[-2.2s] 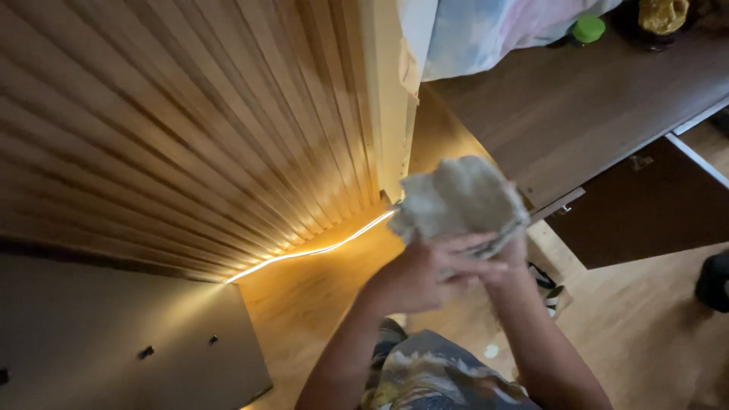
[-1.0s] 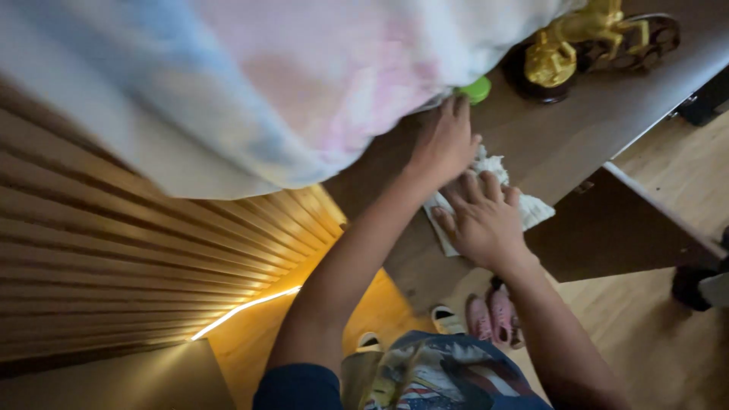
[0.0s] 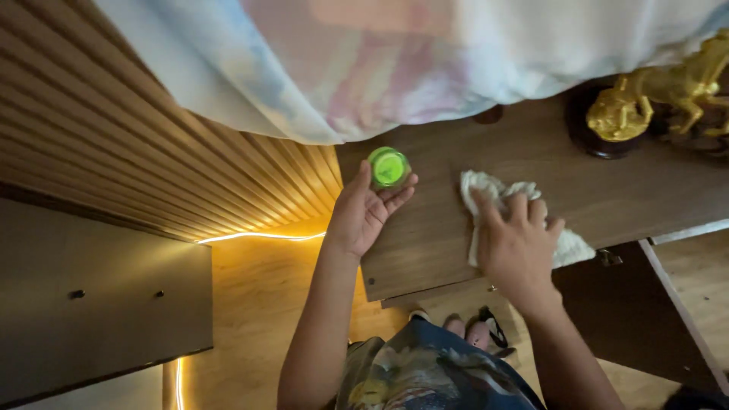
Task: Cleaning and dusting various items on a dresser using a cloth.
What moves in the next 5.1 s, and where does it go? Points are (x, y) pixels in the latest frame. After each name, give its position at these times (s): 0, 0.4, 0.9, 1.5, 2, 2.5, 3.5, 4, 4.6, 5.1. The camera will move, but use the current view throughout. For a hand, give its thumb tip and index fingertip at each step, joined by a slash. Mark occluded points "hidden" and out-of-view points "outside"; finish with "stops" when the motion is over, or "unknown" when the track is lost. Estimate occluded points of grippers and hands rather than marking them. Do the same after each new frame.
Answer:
white cleaning cloth: (515, 214) (389, 255) (237, 252) (168, 261) (145, 290) (179, 276) (165, 279) (156, 293) (121, 295) (137, 281)
small jar with green lid: (388, 169) (309, 193) (187, 236) (85, 278) (82, 294) (78, 312) (86, 313) (89, 314) (69, 323) (73, 305)
left hand: (362, 163)/(394, 159) (301, 196)/(321, 169) (211, 240)/(228, 211) (156, 279)/(133, 253) (155, 298)/(118, 266) (161, 301)/(120, 271) (129, 291)/(146, 270) (135, 293)/(146, 285) (124, 305)/(136, 285) (114, 300)/(131, 270)
right hand: (488, 220)/(484, 189) (358, 272)/(350, 247) (230, 269)/(206, 242) (176, 265)/(158, 245) (158, 319)/(116, 307) (192, 304)/(165, 288) (167, 303)/(146, 286) (179, 307)/(146, 288) (139, 309)/(106, 303) (144, 296)/(129, 285)

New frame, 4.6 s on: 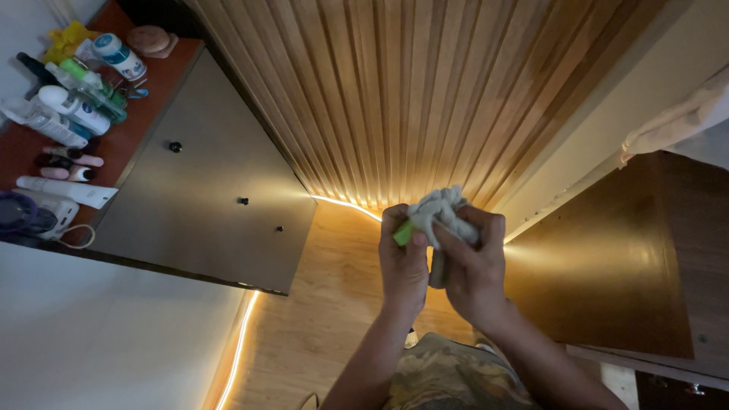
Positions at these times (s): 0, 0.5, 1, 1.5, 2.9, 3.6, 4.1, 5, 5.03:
white cleaning cloth: (442, 221) (450, 212) (447, 219) (452, 223) (470, 223) (449, 242) (434, 244) (312, 228) (314, 220)
small jar with green lid: (406, 233) (418, 216) (425, 220) (427, 223) (438, 223) (426, 234) (410, 242) (284, 223) (283, 223)
left hand: (420, 230)/(412, 212) (411, 222)/(416, 195) (402, 226)/(429, 194) (423, 227)/(429, 204) (422, 228)/(437, 201) (401, 223)/(412, 199) (388, 226)/(406, 216) (272, 224)/(297, 205) (271, 222)/(295, 203)
right hand: (446, 242)/(435, 224) (444, 229)/(448, 213) (453, 228)/(448, 202) (459, 238)/(452, 213) (467, 231)/(471, 218) (445, 243)/(451, 218) (429, 253)/(436, 229) (324, 246)/(303, 234) (322, 237)/(301, 225)

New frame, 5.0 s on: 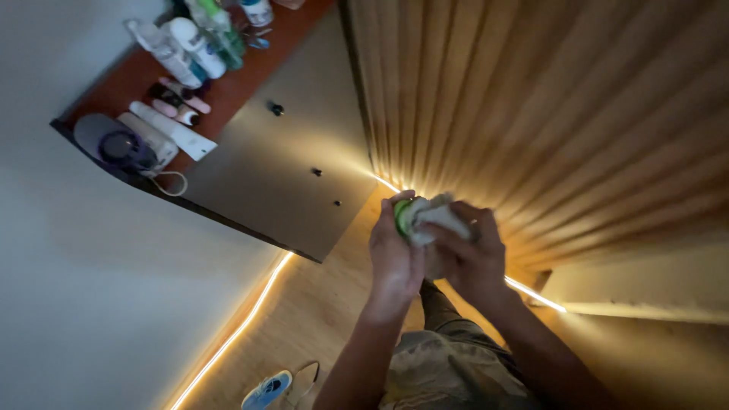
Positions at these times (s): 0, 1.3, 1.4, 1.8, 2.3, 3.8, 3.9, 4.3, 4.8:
white cleaning cloth: (437, 225) (388, 117) (381, 113) (358, 112) hidden hidden hidden (548, 186) (574, 204)
small jar with green lid: (404, 215) (278, 19) (272, 14) (268, 7) outside outside outside hidden hidden
left hand: (383, 204)/(412, 195) (300, 44)/(270, 24) (293, 38)/(264, 16) (287, 30)/(256, 6) (287, 18)/(266, 2) (438, 47)/(428, 16) (461, 66)/(458, 35) (537, 166)/(553, 152) (541, 197)/(575, 173)
right hand: (435, 244)/(426, 226) (361, 113)/(377, 104) (354, 106)/(367, 99) (336, 103)/(349, 98) (336, 59)/(336, 55) unknown

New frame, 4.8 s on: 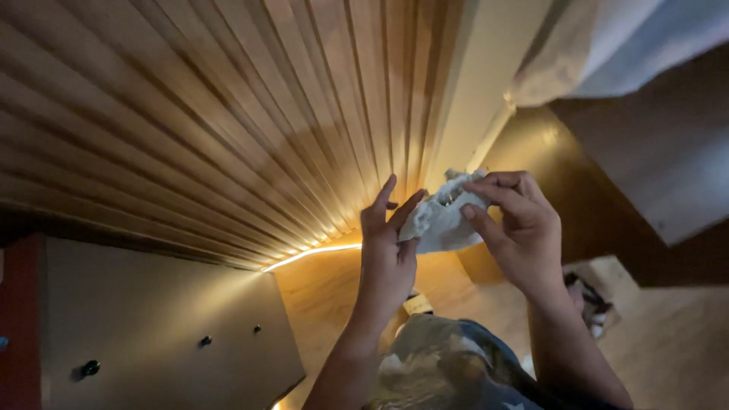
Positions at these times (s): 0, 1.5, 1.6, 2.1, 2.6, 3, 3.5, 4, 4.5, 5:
white cleaning cloth: (447, 216) (685, 156) (697, 150) outside (620, 98) (660, 89) (609, 94) (659, 164) (691, 187) (682, 187)
left hand: (418, 233)/(417, 191) (654, 119)/(656, 97) (651, 107)/(645, 79) (655, 76)/(603, 67) (582, 75)/(564, 66) (581, 67)/(552, 60) (544, 84)/(527, 122) (628, 120)/(595, 104) outside/(706, 164) outside/(719, 165)
right hand: (467, 213)/(470, 185) (691, 156)/(697, 103) (640, 166)/(651, 106) (688, 52)/(705, 26) (575, 109)/(579, 63) (614, 88)/(625, 45) (561, 94)/(570, 58) (614, 193)/(621, 127) (648, 243)/(648, 181) (643, 239)/(624, 201)

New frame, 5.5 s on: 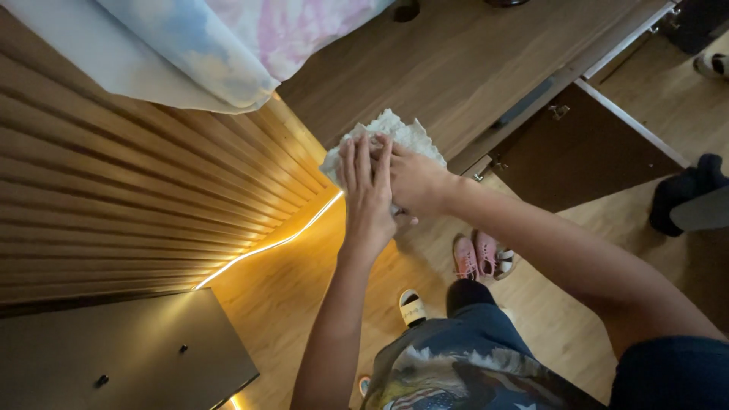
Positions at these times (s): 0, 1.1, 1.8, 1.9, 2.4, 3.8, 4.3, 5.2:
white cleaning cloth: (383, 157) (545, 49) outside outside (576, 30) (404, 17) outside outside
left hand: (414, 221)/(385, 137) (548, 65)/(575, 12) (623, 3)/outside (615, 8)/outside (543, 74)/(568, 3) (383, 48)/(340, 25) (467, 36)/outside (451, 7)/outside
right hand: (396, 213)/(349, 170) (542, 78)/(527, 39) (605, 29)/outside (610, 28)/outside (560, 107)/(540, 43) (370, 45)/(359, 37) (465, 12)/outside outside

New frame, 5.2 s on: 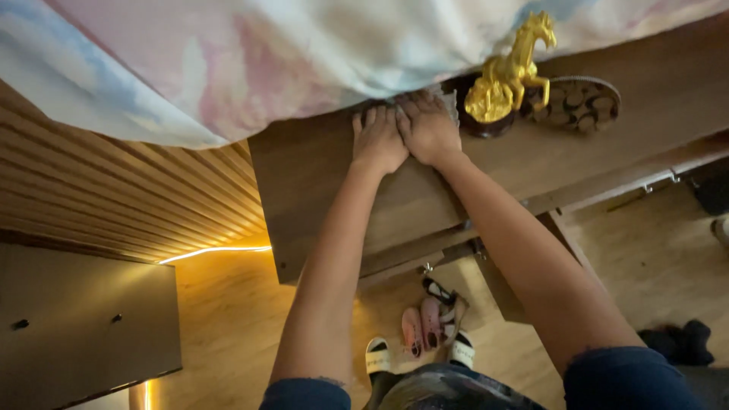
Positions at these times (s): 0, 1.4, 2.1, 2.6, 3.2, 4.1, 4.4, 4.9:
white cleaning cloth: (419, 109) (391, 107) (488, 181) (513, 179) (521, 166) (481, 192) (482, 207) (493, 208)
golden horse statue on dark base: (507, 80) (507, 80) (507, 80) (507, 67) (454, 119) (454, 298) (442, 313) (471, 306)
left hand: (403, 130)/(392, 109) (395, 128)/(367, 99) (490, 186)/(464, 183) (518, 82)/(489, 55) (459, 89)/(435, 80) (481, 228)/(477, 223) (478, 239)/(472, 234) (501, 249)/(496, 243)
right hand: (400, 114)/(402, 96) (378, 116)/(382, 93) (483, 199)/(472, 167) (473, 212)/(493, 164) (520, 188)/(505, 156) (502, 169)/(480, 144) (487, 211)/(494, 173) (498, 214)/(491, 193)

